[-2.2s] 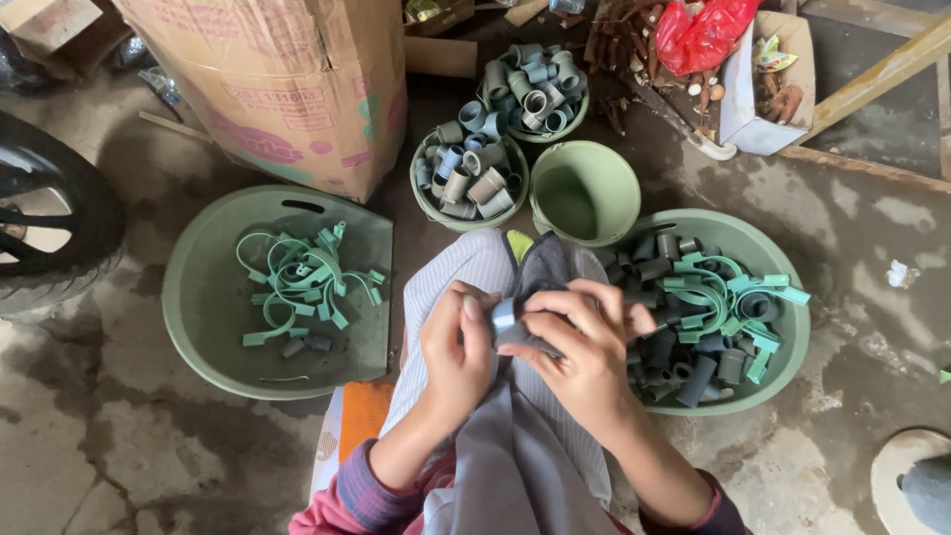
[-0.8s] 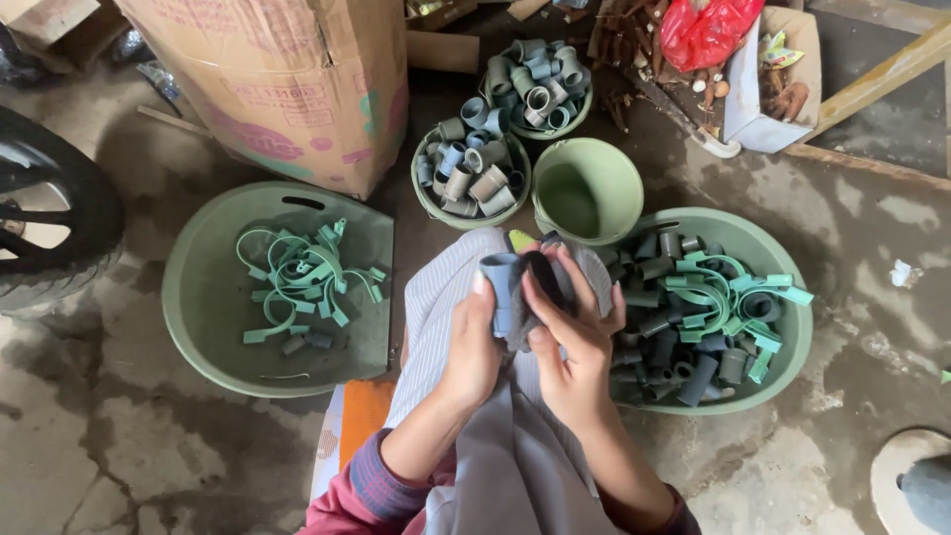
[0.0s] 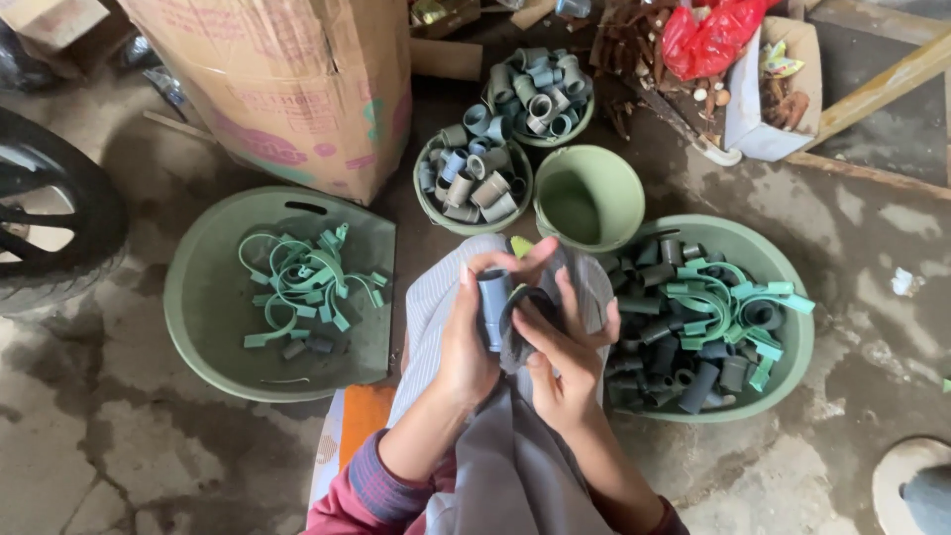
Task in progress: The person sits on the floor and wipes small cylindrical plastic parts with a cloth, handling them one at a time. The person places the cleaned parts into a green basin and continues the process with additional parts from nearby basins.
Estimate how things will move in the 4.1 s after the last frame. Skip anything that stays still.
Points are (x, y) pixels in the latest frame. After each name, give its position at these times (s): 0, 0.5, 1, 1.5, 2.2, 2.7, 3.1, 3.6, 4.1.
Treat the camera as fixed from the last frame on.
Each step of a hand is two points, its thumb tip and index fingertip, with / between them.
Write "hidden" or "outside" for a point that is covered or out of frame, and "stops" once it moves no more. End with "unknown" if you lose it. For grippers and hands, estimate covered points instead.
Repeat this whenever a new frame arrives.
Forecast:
dark gray and lime cloth: (556, 297) (555, 292) (559, 290) (552, 293) (557, 292) (555, 284) (553, 284) (528, 286) (530, 207)
blue plastic pipe fitting: (496, 308) (521, 318) (507, 318) (500, 308) (511, 318) (505, 321) (501, 313) (511, 224) (532, 148)
left hand: (465, 271)/(518, 267) (498, 282)/(529, 241) (473, 280)/(512, 263) (471, 268)/(513, 255) (476, 280)/(536, 263) (474, 284)/(518, 275) (465, 271)/(522, 250) (501, 231)/(503, 199) (530, 149)/(536, 136)
right hand: (531, 352)/(513, 314) (525, 351)/(545, 305) (530, 361)/(526, 299) (531, 365)/(506, 314) (549, 355)/(538, 301) (541, 348)/(530, 289) (533, 346)/(528, 297) (546, 225)/(543, 203) (551, 166)/(551, 160)

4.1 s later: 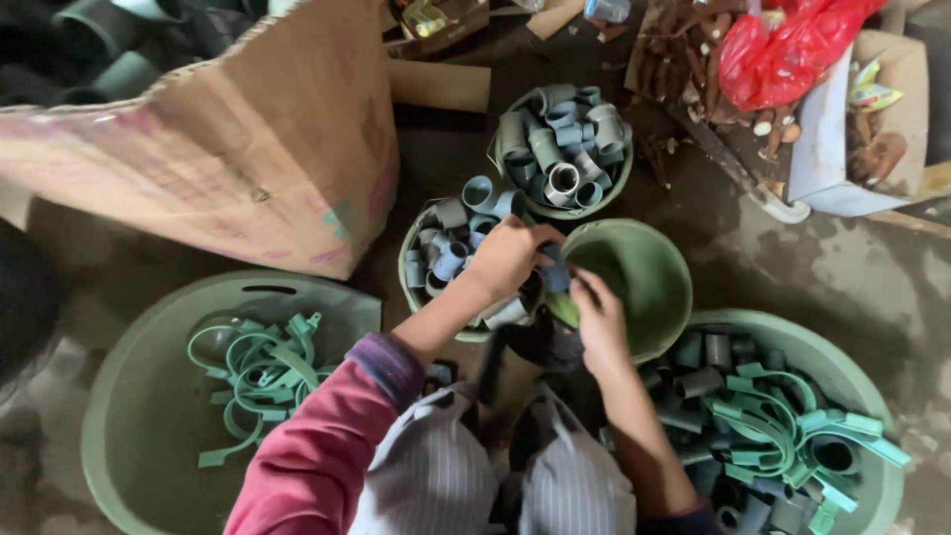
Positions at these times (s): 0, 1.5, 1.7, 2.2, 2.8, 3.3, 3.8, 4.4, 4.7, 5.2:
dark gray and lime cloth: (547, 330) (336, 390) (322, 408) (343, 395) (307, 418) outside outside outside outside outside
blue-gray threaded pipe adapter: (292, 458) (292, 458) (292, 458) (308, 450) (225, 410) outside outside outside outside outside
left hand: (550, 261)/(558, 243) (284, 427)/(289, 415) (230, 475)/(234, 464) (312, 442)/(307, 457) (242, 428)/(226, 399) outside outside outside outside outside
right hand: (576, 279)/(576, 266) (284, 385)/(293, 346) (286, 415)/(284, 395) (307, 445)/(303, 436) (308, 375)/(305, 366) outside outside outside outside outside

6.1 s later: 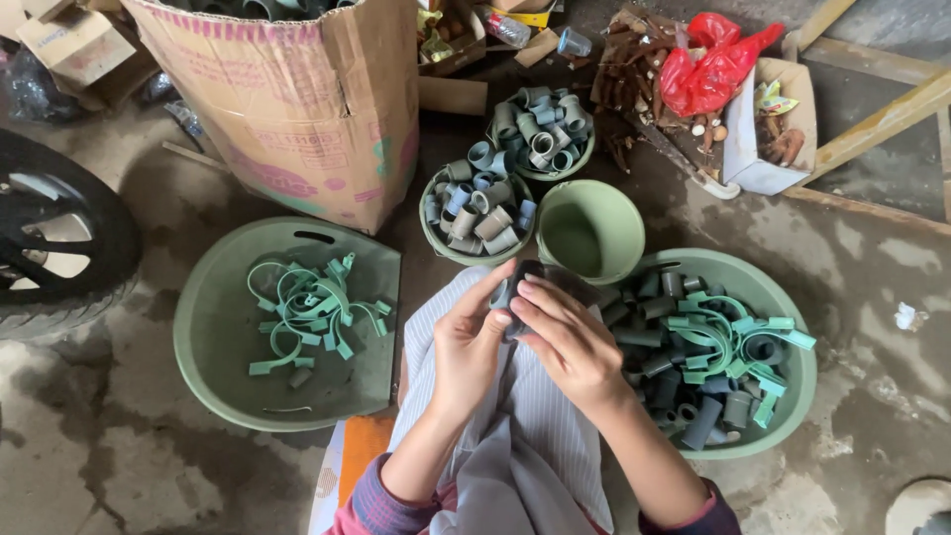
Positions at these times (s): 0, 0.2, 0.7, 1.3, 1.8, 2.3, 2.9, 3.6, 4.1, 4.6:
dark gray and lime cloth: (553, 285) (553, 289) (548, 296) (544, 296) (538, 300) (546, 308) (547, 304) stops
blue-gray threaded pipe adapter: (507, 297) (506, 297) (520, 302) (493, 312) (473, 308) (499, 321) (496, 319) (488, 316) (487, 320) (502, 326)
left hand: (509, 306)/(505, 261) (496, 298)/(501, 278) (507, 294)/(520, 274) (484, 277)/(510, 274) (461, 263)/(489, 247) (496, 275)/(532, 256) (495, 278)/(528, 257) (462, 262)/(488, 251) (491, 286)/(511, 254) (499, 287)/(525, 245)
right hand: (513, 326)/(513, 301) (511, 329)/(509, 311) (546, 317)/(527, 298) (505, 324)/(493, 312) (504, 335)/(499, 322) (529, 307)/(515, 297) (526, 304)/(508, 292) (515, 318)/(493, 312) (524, 309)/(504, 298) (528, 313)/(517, 300)

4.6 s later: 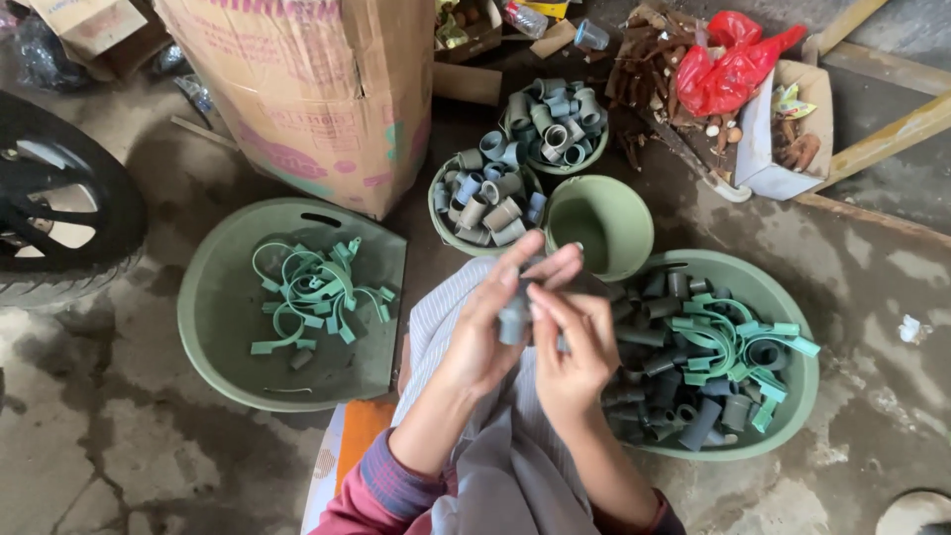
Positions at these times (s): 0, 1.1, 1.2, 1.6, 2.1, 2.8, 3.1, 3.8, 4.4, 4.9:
blue-gray threaded pipe adapter: (514, 315) (505, 317) (509, 321) (503, 316) (501, 311) (510, 307) (520, 326) (517, 323) (530, 316) (537, 313)
left hand: (514, 276)/(541, 235) (507, 275)/(524, 256) (508, 281)/(527, 265) (488, 270)/(499, 251) (472, 263)/(498, 242) (501, 262)/(517, 229) (520, 273)/(537, 242) (497, 272)/(546, 245) (563, 366)/(529, 225) (551, 330)/(529, 232)
right hand: (542, 303)/(533, 289) (522, 324)/(509, 314) (535, 310)/(528, 300) (539, 315)/(523, 311) (536, 325)/(528, 314) (523, 336)/(503, 335) (542, 316)/(526, 312) (536, 318)/(521, 317) (569, 301)/(563, 294) (538, 327)/(547, 314)

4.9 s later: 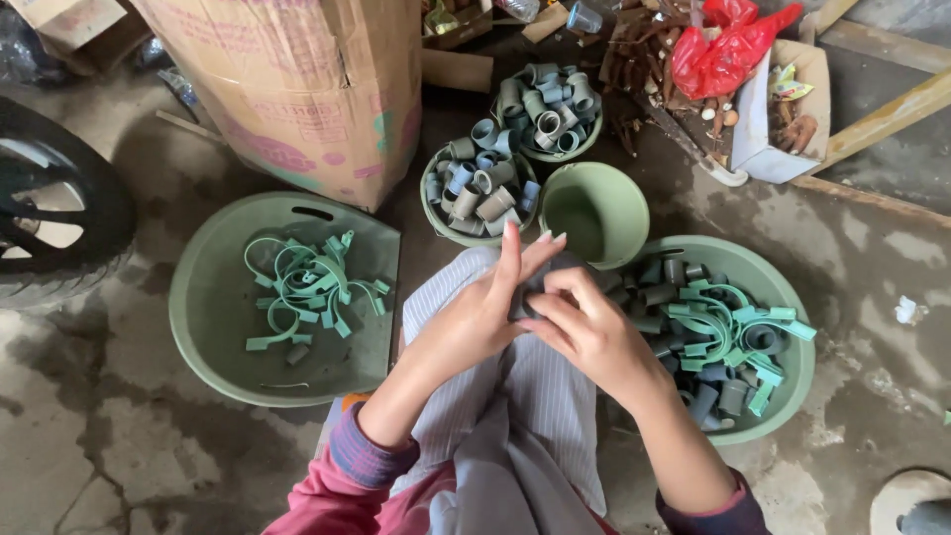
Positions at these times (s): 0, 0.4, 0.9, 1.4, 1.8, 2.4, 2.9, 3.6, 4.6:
blue-gray threaded pipe adapter: (523, 303) (527, 288) (528, 283) (514, 287) (507, 271) (502, 281) (513, 290) (508, 302) (510, 302)
left hand: (539, 319)/(513, 220) (507, 286)/(515, 276) (517, 302)/(502, 272) (519, 299)/(511, 271) (517, 289)/(506, 258) (502, 289)/(506, 264) (520, 304)/(512, 266) (492, 282)/(494, 321) (516, 297)/(515, 298)
right hand: (525, 317)/(534, 303) (545, 302)/(556, 291) (559, 292)/(568, 288) (553, 265)/(528, 252) (554, 271)/(544, 264) (529, 304)/(534, 262) (538, 293)/(543, 282) (532, 304)/(530, 311) (554, 266)/(542, 282)

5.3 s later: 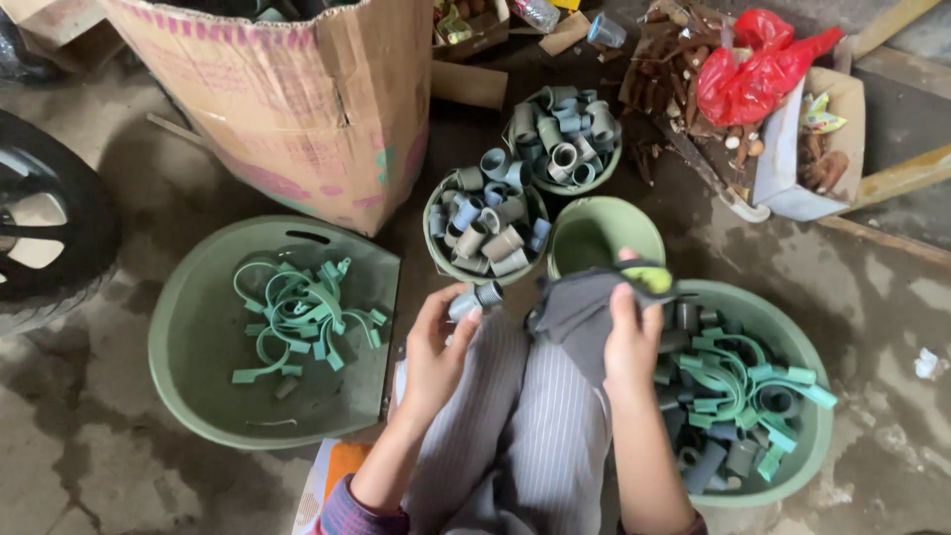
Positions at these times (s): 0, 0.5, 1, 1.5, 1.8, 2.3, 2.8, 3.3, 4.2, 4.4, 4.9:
dark gray and lime cloth: (588, 309) (535, 219) (512, 235) (513, 220) (513, 220) (513, 220) (513, 220) (513, 220) (517, 219) (534, 225) (576, 420)
blue-gray threaded pipe adapter: (475, 300) (478, 188) hidden hidden hidden hidden hidden hidden hidden hidden hidden
gray-green plastic pipe fitting: (285, 388) (285, 388) (285, 388) (285, 388) (285, 388) (294, 395) (284, 357) (418, 264) (504, 288) (490, 285) (502, 399)
left hand: (474, 313)/(464, 286) (483, 192)/(471, 181) (479, 201)/(468, 190) (459, 258)/(447, 241) (393, 348)/(380, 346) (308, 392)/(298, 393) (288, 360)/(273, 368) (433, 272)/(408, 253) (500, 312)/(483, 293) (491, 304)/(482, 275) (484, 380)/(490, 339)
right hand: (619, 280)/(626, 257) (515, 210)/(540, 183) (497, 206)/(500, 188) (488, 205)/(502, 175) (345, 295)/(337, 278) (333, 383)/(326, 361) (305, 346)/(307, 330) (443, 265)/(449, 234) (515, 230)/(534, 236) (544, 234)/(564, 240) (591, 417)/(609, 406)

